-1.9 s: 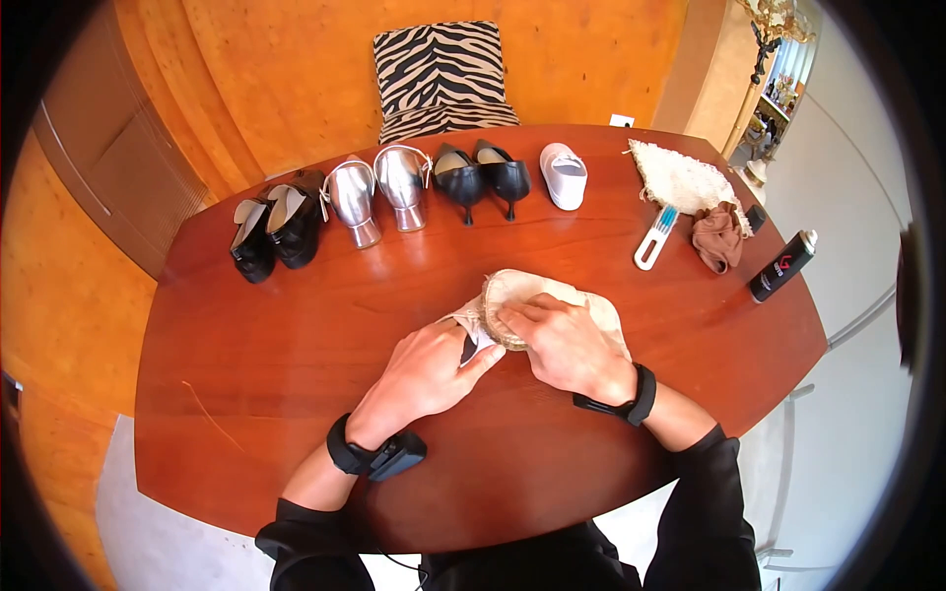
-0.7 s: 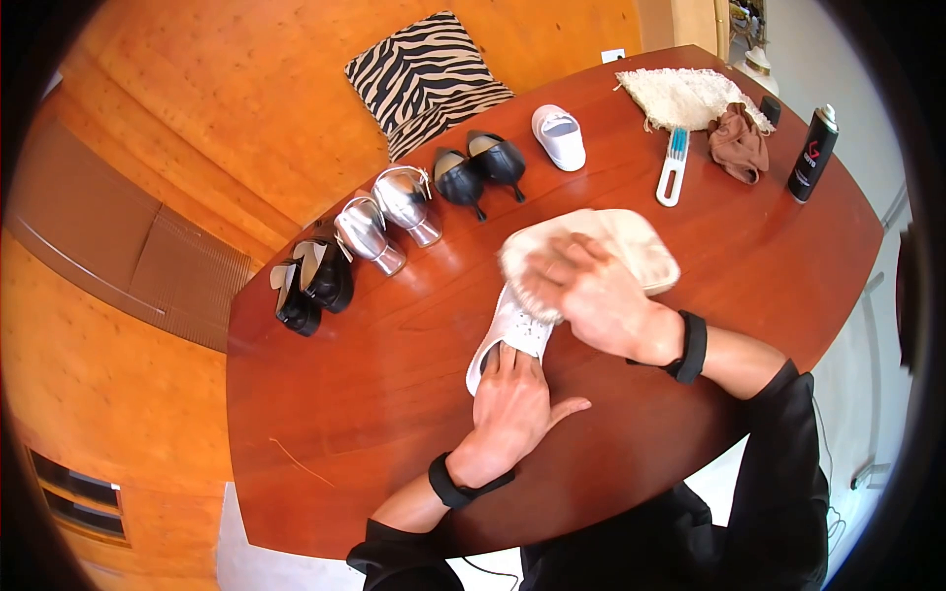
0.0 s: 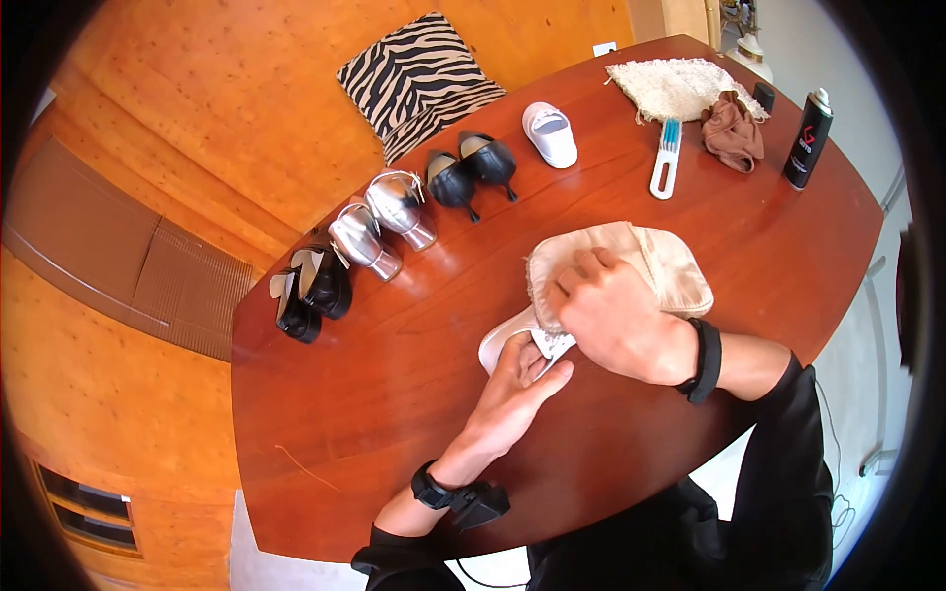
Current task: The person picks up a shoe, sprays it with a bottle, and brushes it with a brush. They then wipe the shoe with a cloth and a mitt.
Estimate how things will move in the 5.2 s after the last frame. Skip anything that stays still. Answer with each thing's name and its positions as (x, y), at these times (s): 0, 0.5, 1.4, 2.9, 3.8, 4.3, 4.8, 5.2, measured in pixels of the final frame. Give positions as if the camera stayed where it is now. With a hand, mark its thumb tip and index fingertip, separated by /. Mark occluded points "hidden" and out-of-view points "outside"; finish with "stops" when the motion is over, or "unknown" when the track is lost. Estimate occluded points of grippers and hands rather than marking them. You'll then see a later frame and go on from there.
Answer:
white lace-up sneaker: (540, 331) (506, 349) (517, 319) (524, 307) (509, 330) (516, 321) (478, 355) (518, 308)
beige polishing mitt: (618, 278) (587, 292) (599, 279) (581, 262) (559, 300) (578, 266) (548, 289) (609, 248)
left hand: (571, 363)/(550, 331) (571, 350)/(562, 328) (557, 341)/(541, 361) (548, 339)/(550, 335) (559, 342)/(562, 328) (551, 336)/(553, 335) (562, 352)/(553, 321) (540, 331)/(535, 333)
right hand: (580, 317)/(570, 296) (566, 352)/(540, 329) (568, 316)/(554, 292) (574, 291)/(532, 271) (562, 335)/(513, 307) (567, 305)/(534, 290) (526, 355)/(507, 341) (573, 290)/(560, 274)

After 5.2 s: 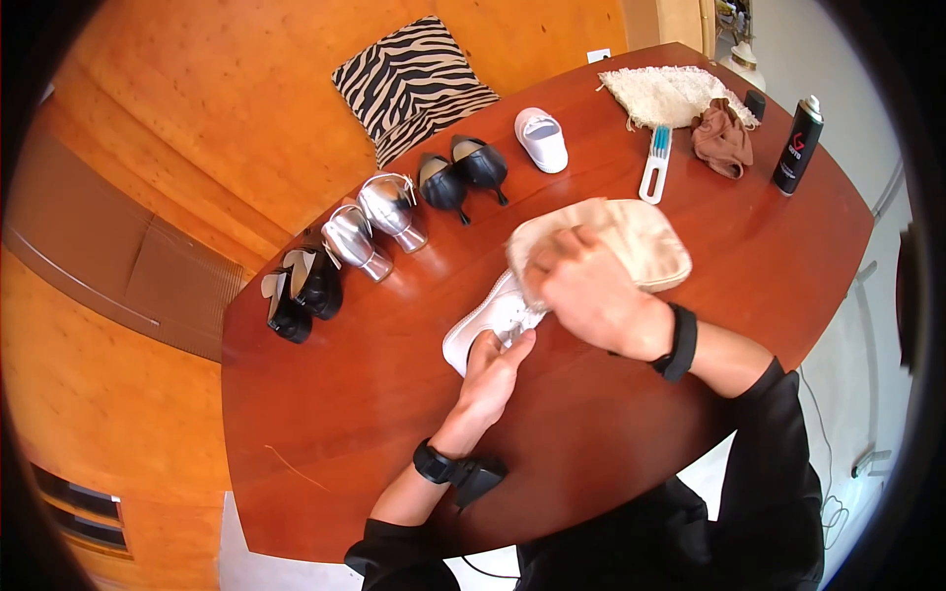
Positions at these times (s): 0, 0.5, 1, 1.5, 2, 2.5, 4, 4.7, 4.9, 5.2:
white lace-up sneaker: (507, 309) (509, 300) (534, 316) (536, 315) (503, 317) (509, 316) (493, 307) (482, 313) (468, 314) (487, 326)
beige polishing mitt: (597, 251) (593, 250) (585, 253) (571, 248) (580, 277) (545, 257) (562, 296) (544, 288) (541, 333) (523, 272)
left hand: (529, 332)/(524, 334) (544, 336)/(506, 321) (566, 395)/(519, 365) (582, 394)/(543, 351) (560, 391)/(546, 331) (561, 384)/(514, 367) (538, 380)/(524, 359) (514, 342)/(521, 341) (450, 308)/(507, 292) (462, 306)/(514, 314)
right hand: (562, 292)/(549, 276) (557, 275)/(545, 258) (548, 287)/(538, 275) (547, 293)/(520, 284) (563, 319)/(530, 305) (537, 291)/(493, 285) (548, 335)/(512, 313) (525, 328)/(495, 299) (522, 378)/(493, 346) (515, 296)/(477, 276)

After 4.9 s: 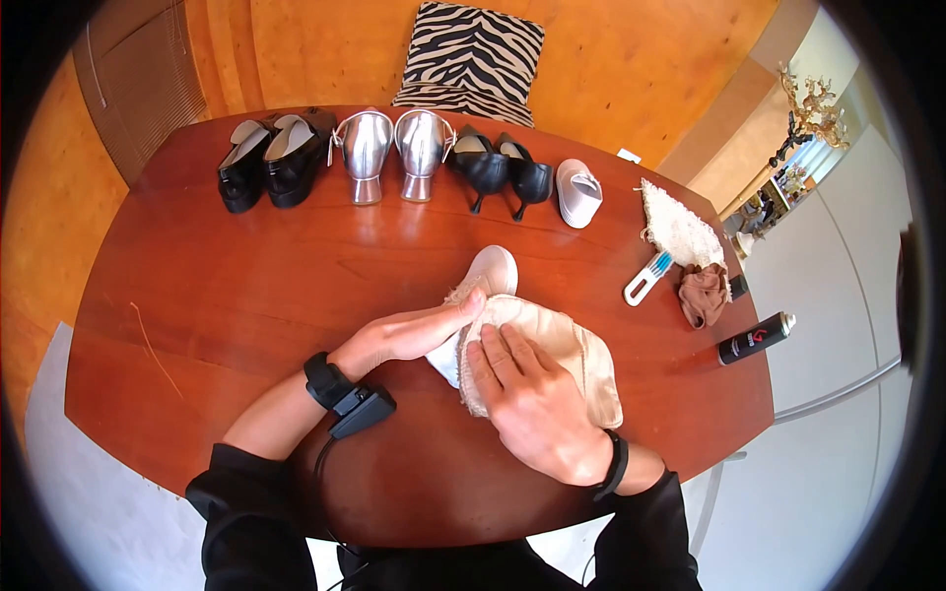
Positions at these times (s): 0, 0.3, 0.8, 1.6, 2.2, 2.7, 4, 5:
white lace-up sneaker: (471, 300) (474, 321) (471, 310) (470, 311) (478, 317) (472, 319) (469, 290) (470, 291)
beige polishing mitt: (541, 359) (543, 295) (556, 316) (554, 315) (544, 293) (547, 310) (506, 362) (498, 356)
left hand: (479, 287)/(504, 301) (481, 292)/(492, 323) (513, 379)/(498, 359) (510, 385)/(485, 371) (508, 394)/(458, 377) (487, 304)/(477, 351) (452, 262)/(484, 294) (464, 271)/(491, 299)
right hand: (496, 390)/(486, 346) (518, 311)/(499, 271) (518, 347)/(498, 313) (526, 349)/(500, 319) (523, 315)/(498, 286) (529, 336)/(503, 293) (446, 410)/(437, 365) (465, 407)/(437, 376)

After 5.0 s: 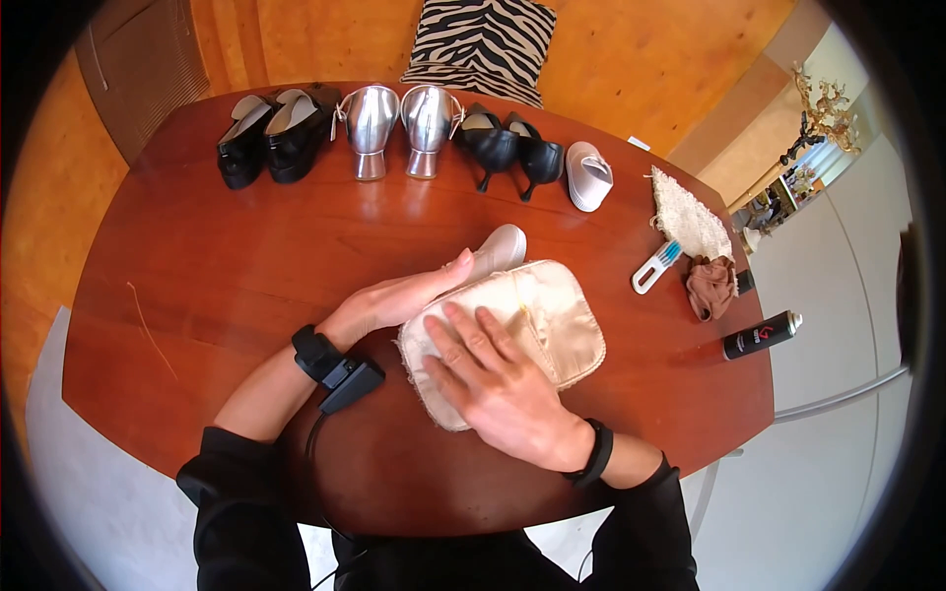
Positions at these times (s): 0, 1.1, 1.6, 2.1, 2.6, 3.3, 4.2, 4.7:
white lace-up sneaker: (476, 270) (471, 272) (475, 277) (464, 293) (473, 276) (482, 269) (474, 297) (476, 272)
beige polishing mitt: (503, 340) (535, 317) (516, 343) (558, 319) (532, 329) (541, 327) (578, 281) (556, 337)
left hand: (470, 249)/(497, 279) (481, 253)/(503, 294) (468, 254)/(485, 285) (471, 260)/(492, 275) (483, 261)/(501, 294) (475, 253)/(496, 285) (454, 263)/(473, 297) (444, 259)/(464, 291)
right hand: (466, 392)/(439, 359) (481, 388)/(479, 374) (458, 423)/(457, 401) (512, 369)/(501, 341) (493, 404)/(482, 391) (496, 388)/(479, 361) (530, 292)/(535, 265) (494, 395)/(497, 359)

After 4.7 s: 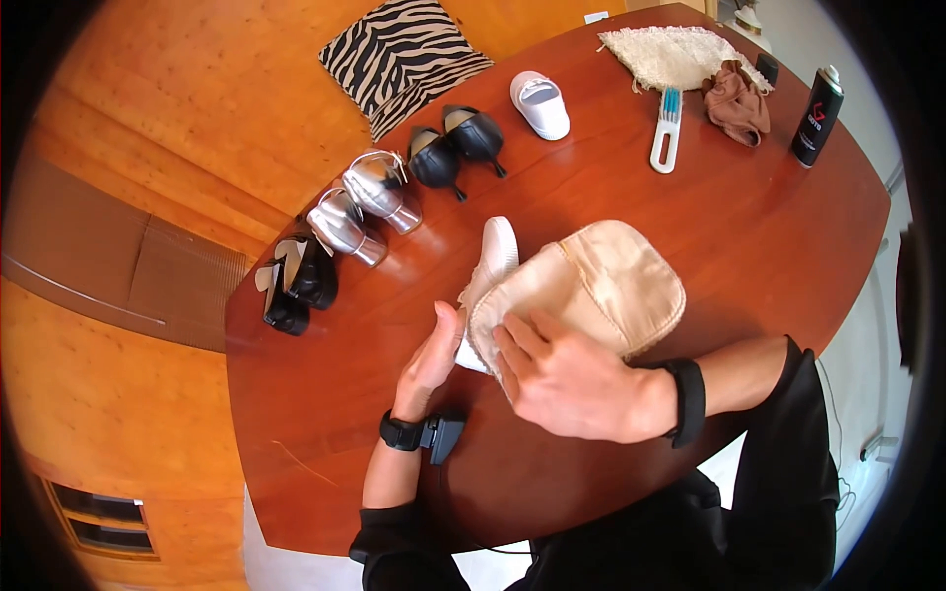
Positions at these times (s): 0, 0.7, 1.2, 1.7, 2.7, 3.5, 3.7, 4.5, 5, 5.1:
white lace-up sneaker: (480, 285) (494, 334) (512, 317) (527, 294) (506, 326) (515, 299) (495, 300) (492, 303) (505, 291) (505, 290)
beige polishing mitt: (576, 300) (563, 262) (587, 243) (589, 216) (580, 248) (597, 228) (589, 247) (565, 245) (605, 222) (597, 227)
left hand: (431, 305)/(494, 300) (489, 337)/(513, 322) (563, 397)/(543, 332) (563, 388)/(525, 347) (544, 372)/(527, 333) (542, 370)/(506, 344) (534, 368)/(479, 353) (532, 361)/(491, 337) (476, 292)/(478, 304) (458, 265)/(483, 287)
right hand: (541, 391)/(529, 356) (523, 326)/(509, 297) (537, 305)/(523, 283) (548, 250)/(522, 229) (540, 307)/(524, 280) (559, 270)/(547, 252) (548, 295)/(539, 276) (533, 294)/(515, 280) (554, 263)/(555, 265) (550, 270)/(547, 268)

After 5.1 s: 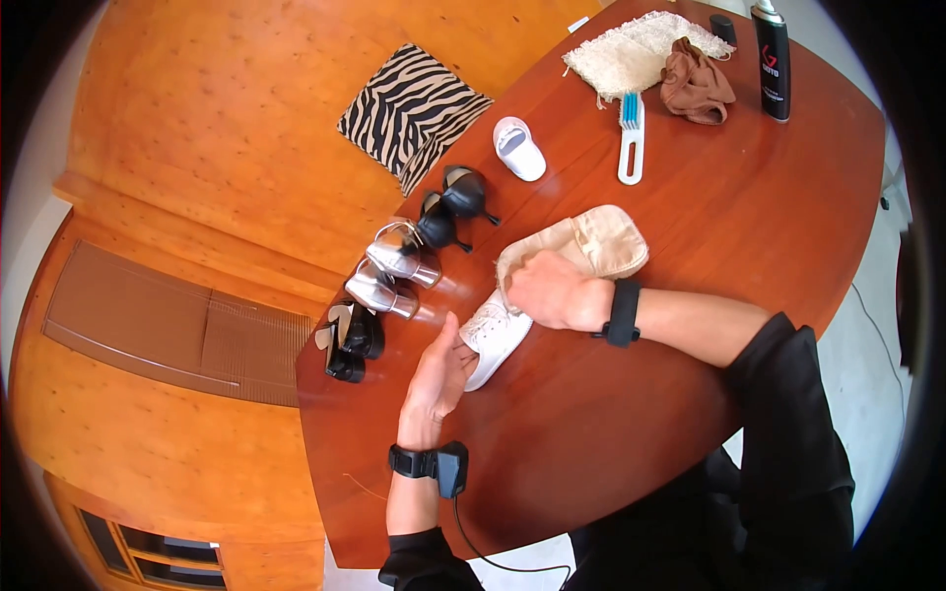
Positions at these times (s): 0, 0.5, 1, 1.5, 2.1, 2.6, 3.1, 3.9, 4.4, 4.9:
white lace-up sneaker: (498, 325) (496, 328) (459, 363) (491, 335) (486, 350) (490, 340) (480, 354) (482, 344) (483, 343) (488, 334)
beige polishing mitt: (572, 254) (559, 256) (515, 293) (547, 265) (525, 283) (548, 274) (519, 291) (538, 278) (551, 286) (548, 264)
left hand: (451, 313)/(485, 324) (452, 322)/(493, 312) (443, 336)/(481, 312) (456, 337)/(494, 319) (446, 337)/(486, 312) (442, 337)/(490, 312) (428, 341)/(488, 312) (427, 333)/(489, 308) (435, 333)/(490, 309) (439, 328)/(487, 307)
right hand: (537, 301)/(534, 300) (528, 301)/(514, 286) (497, 357)/(475, 341) (522, 292)/(510, 282) (514, 335)/(489, 319) (522, 313)/(502, 291) (507, 342)/(480, 326) (512, 326)/(504, 313) (528, 335)/(510, 309) (538, 295)/(507, 280)

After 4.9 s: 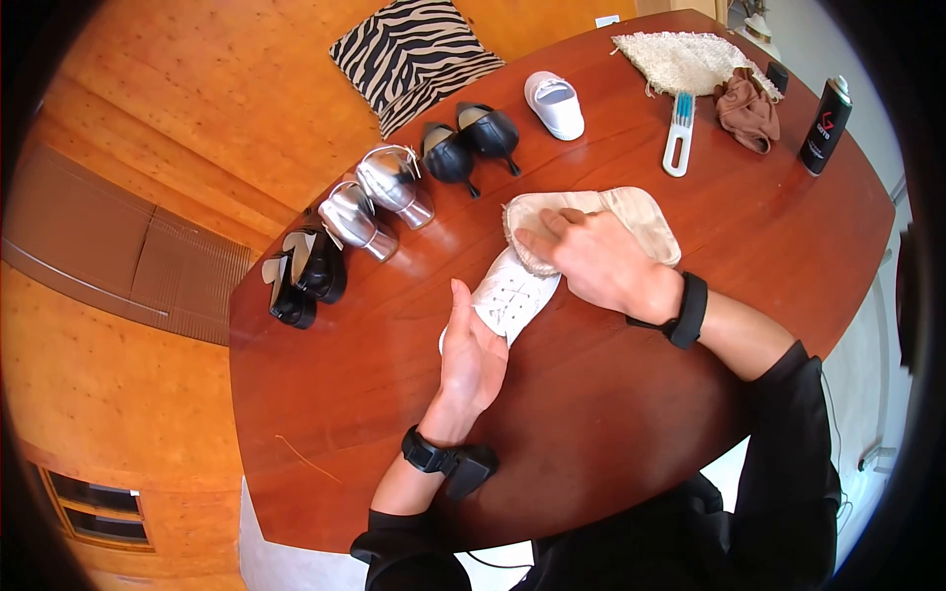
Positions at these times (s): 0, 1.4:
white lace-up sneaker: (510, 295) (511, 316)
beige polishing mitt: (591, 230) (607, 242)
left hand: (453, 277)/(508, 263) (535, 324)/(529, 364)
right hand: (571, 262)/(538, 237) (584, 282)/(557, 267)

